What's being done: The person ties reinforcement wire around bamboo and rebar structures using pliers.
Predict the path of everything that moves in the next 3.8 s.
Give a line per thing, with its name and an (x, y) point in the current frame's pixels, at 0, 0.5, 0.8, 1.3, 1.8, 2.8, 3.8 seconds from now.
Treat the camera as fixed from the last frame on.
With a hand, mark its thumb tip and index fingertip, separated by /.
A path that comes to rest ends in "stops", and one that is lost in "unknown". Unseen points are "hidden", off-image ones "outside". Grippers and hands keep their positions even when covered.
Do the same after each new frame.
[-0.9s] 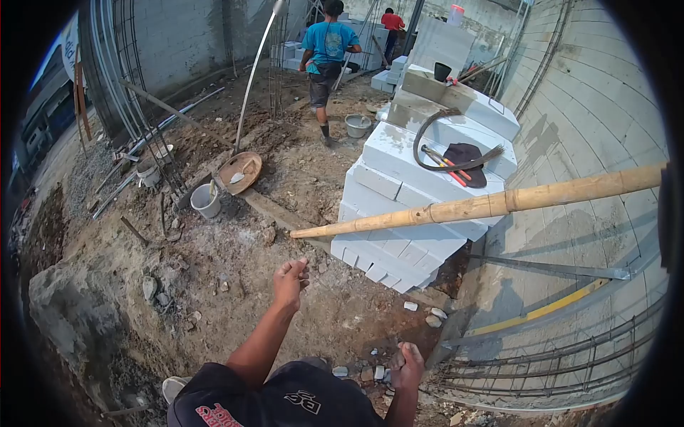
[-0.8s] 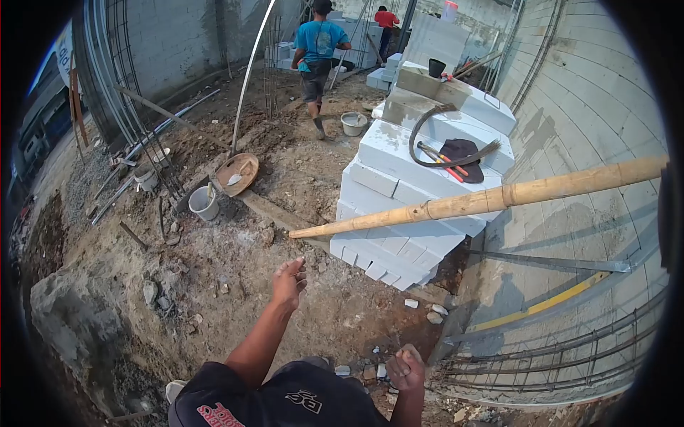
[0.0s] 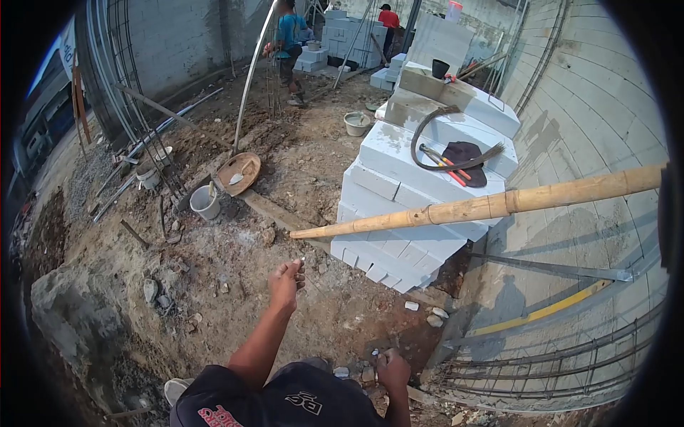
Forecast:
thin tie wire: (340, 314) (337, 324) (373, 336) (420, 356) (484, 389) (531, 342) (498, 406)
left hand: (297, 262)/(299, 266) (303, 259)/(307, 264) (315, 271)/(320, 274) (390, 298)/(391, 303) (479, 319)/(479, 324) (539, 274)/(536, 279) (520, 362)/(515, 359)
right hand: (371, 361)/(371, 363) (365, 380)/(368, 383) (431, 375)/(424, 377) (445, 398)/(446, 396) outside (519, 395)/(514, 394) outside

